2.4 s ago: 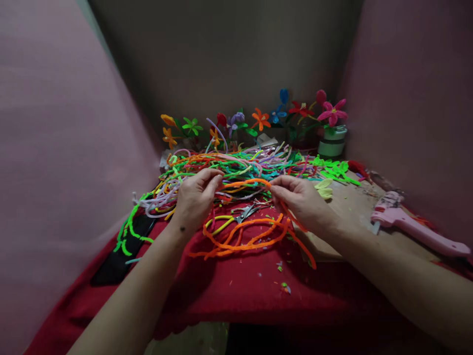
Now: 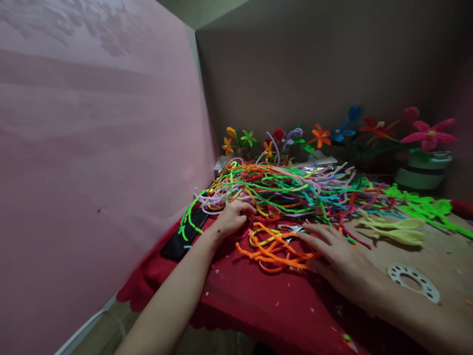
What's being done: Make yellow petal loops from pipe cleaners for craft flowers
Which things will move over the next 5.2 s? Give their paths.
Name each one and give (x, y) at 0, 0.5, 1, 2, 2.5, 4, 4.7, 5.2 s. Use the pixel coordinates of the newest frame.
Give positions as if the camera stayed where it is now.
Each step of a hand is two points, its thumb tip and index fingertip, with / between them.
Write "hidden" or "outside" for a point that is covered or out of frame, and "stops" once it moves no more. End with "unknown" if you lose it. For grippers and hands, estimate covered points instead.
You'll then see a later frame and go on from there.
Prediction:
pile of multicolored pipe cleaners: (281, 189) (281, 189) (281, 189) (281, 189) (273, 190) (268, 196) stops
left hand: (243, 217)/(257, 214) (229, 204)/(239, 201) (232, 205)/(242, 203) (258, 185)/(262, 170) (257, 195)/(264, 183) (266, 214)/(270, 202) (283, 202)/(277, 177) (277, 213)/(275, 202)
right hand: (313, 253)/(297, 239) (308, 266)/(296, 232) (313, 272)/(297, 249) (330, 231)/(322, 229) (289, 185)/(284, 183) (280, 187)/(278, 173) (275, 204)/(277, 204) (283, 187)/(280, 180)

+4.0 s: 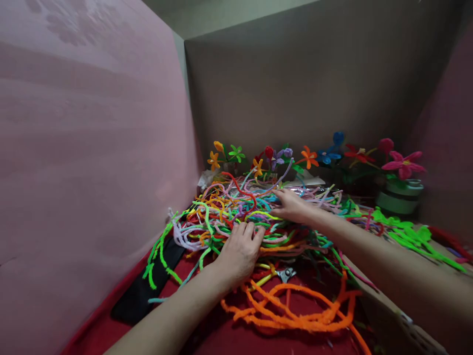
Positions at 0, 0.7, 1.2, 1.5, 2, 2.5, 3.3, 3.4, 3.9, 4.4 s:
left hand: (259, 245)/(263, 230) (279, 232)/(270, 201) (272, 244)/(267, 230) (271, 248)/(270, 230) (270, 247)/(268, 234) (271, 249)/(270, 230) stops
right hand: (272, 211)/(269, 194) (268, 231)/(270, 231) (277, 212)/(272, 203) (278, 234)/(276, 233) (274, 241)/(272, 239) (286, 208)/(280, 205) (284, 189)/(283, 193) (282, 189)/(282, 193) stops

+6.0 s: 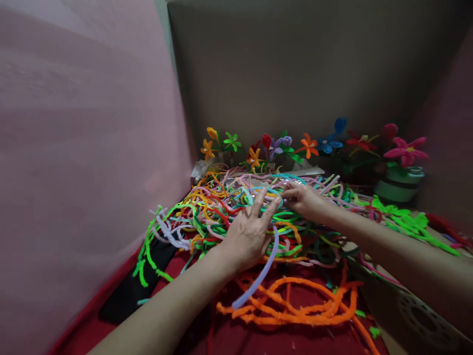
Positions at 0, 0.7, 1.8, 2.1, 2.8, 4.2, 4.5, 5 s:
bunch of yellow pipe cleaners: hidden hidden (291, 214) (288, 177) (386, 91) (382, 199) (382, 237) (306, 244)
pile of multicolored pipe cleaners: (262, 217) (261, 214) (264, 215) (265, 211) (271, 211) (304, 274) (304, 274) (274, 219)
left hand: (269, 231)/(278, 199) (273, 231)/(274, 214) (269, 223)/(279, 194) (274, 224)/(267, 210) (270, 213)/(269, 189) (399, 245)/(375, 258) (258, 220)/(252, 220) (254, 222)/(255, 228)
right hand: (284, 202)/(277, 206) (272, 201)/(270, 202) (285, 206)/(280, 208) (301, 181)/(304, 190) (381, 79)/(373, 83) (363, 176)/(372, 185) (362, 188)/(369, 190) (287, 217)/(284, 218)

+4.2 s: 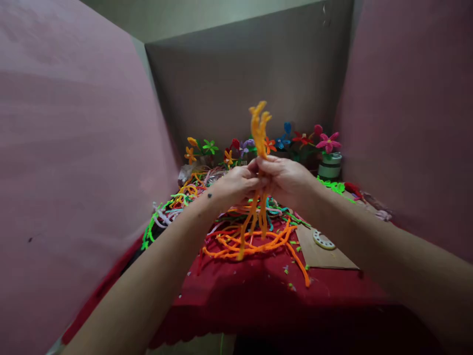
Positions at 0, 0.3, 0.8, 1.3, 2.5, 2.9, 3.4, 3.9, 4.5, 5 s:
bunch of yellow pipe cleaners: (262, 168) (287, 192) (259, 209) (260, 202) (270, 192) (269, 194) (268, 198) (251, 197) (264, 187) (261, 193)
pile of multicolored pipe cleaners: (233, 205) (233, 205) (234, 194) (228, 191) stops
single yellow pipe cleaner: hidden hidden hidden hidden hidden hidden (195, 188) (197, 187) (177, 163) (251, 181)
left hand: (271, 186)/(261, 193) (220, 193)/(218, 195) (225, 201)/(226, 205) (201, 176)/(202, 177) (263, 192)/(259, 196) (249, 195)/(246, 202) (231, 196)/(232, 198) (207, 191)/(215, 187) (168, 171)/(171, 173) (250, 192)/(253, 183)
right hand: (258, 159)/(255, 162) (278, 168)/(277, 167) (247, 195)/(243, 195) (250, 189)/(244, 189) (264, 177)/(261, 177) (265, 181)/(262, 179) (265, 181)/(259, 180) (248, 185)/(242, 183) (257, 178)/(252, 177) (257, 170)/(253, 170)

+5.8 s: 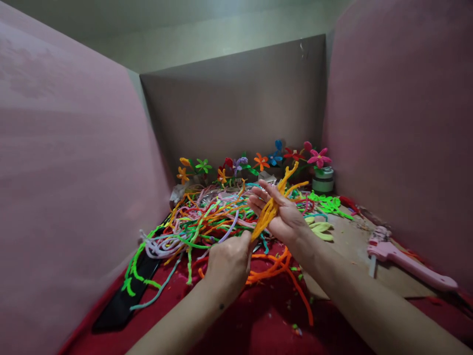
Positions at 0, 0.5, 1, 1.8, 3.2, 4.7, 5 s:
bunch of orange pipe cleaners: (266, 270) (266, 270) (266, 270) (266, 270) (259, 262) (240, 201) (243, 211)
bunch of yellow pipe cleaners: (268, 213) (260, 218) (253, 219) (267, 225) (294, 222) stops
pile of multicolored pipe cleaners: (224, 212) (224, 212) (224, 212) (224, 212) (224, 212) (224, 212) (237, 214)
left hand: (249, 243)/(248, 247) (236, 251)/(241, 250) (227, 251)/(233, 251) (235, 271)/(240, 265) (253, 264)/(252, 258) (227, 208)/(227, 203) (233, 221)/(236, 204)
right hand: (269, 189)/(262, 182) (267, 191)/(257, 191) (256, 220)/(248, 191) (270, 201)/(264, 204) (292, 198)/(288, 200) stops

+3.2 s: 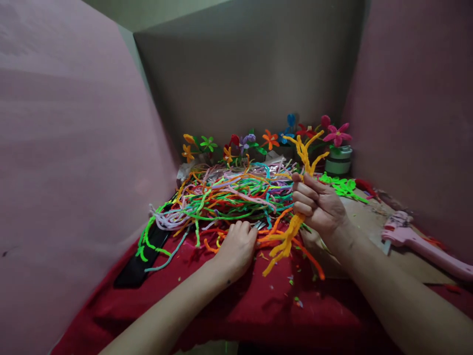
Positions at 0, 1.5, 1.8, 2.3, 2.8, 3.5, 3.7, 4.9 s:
bunch of orange pipe cleaners: (262, 240) (246, 180) (248, 190) (248, 165) (242, 158) (241, 168) stops
bunch of yellow pipe cleaners: (303, 202) (304, 199) (303, 201) (297, 200) (296, 202) (293, 203) (291, 204) (256, 208)
pile of multicolored pipe cleaners: (236, 195) (236, 195) (241, 193) (245, 183) (246, 180) (243, 185) (240, 188) (240, 188)
left hand: (256, 241)/(256, 235) (231, 186)/(232, 182) (238, 199)/(241, 183) (231, 167)/(237, 164) (232, 163)/(235, 157) (232, 177)/(235, 166) (231, 183)/(232, 169) (257, 200)/(267, 207)
right hand: (303, 177)/(298, 178) (305, 176)/(299, 177) (304, 177)/(297, 178) (299, 179)/(292, 182) (299, 179)/(292, 182) (295, 183)/(289, 186) (293, 183)/(286, 187) (254, 223)/(258, 230)

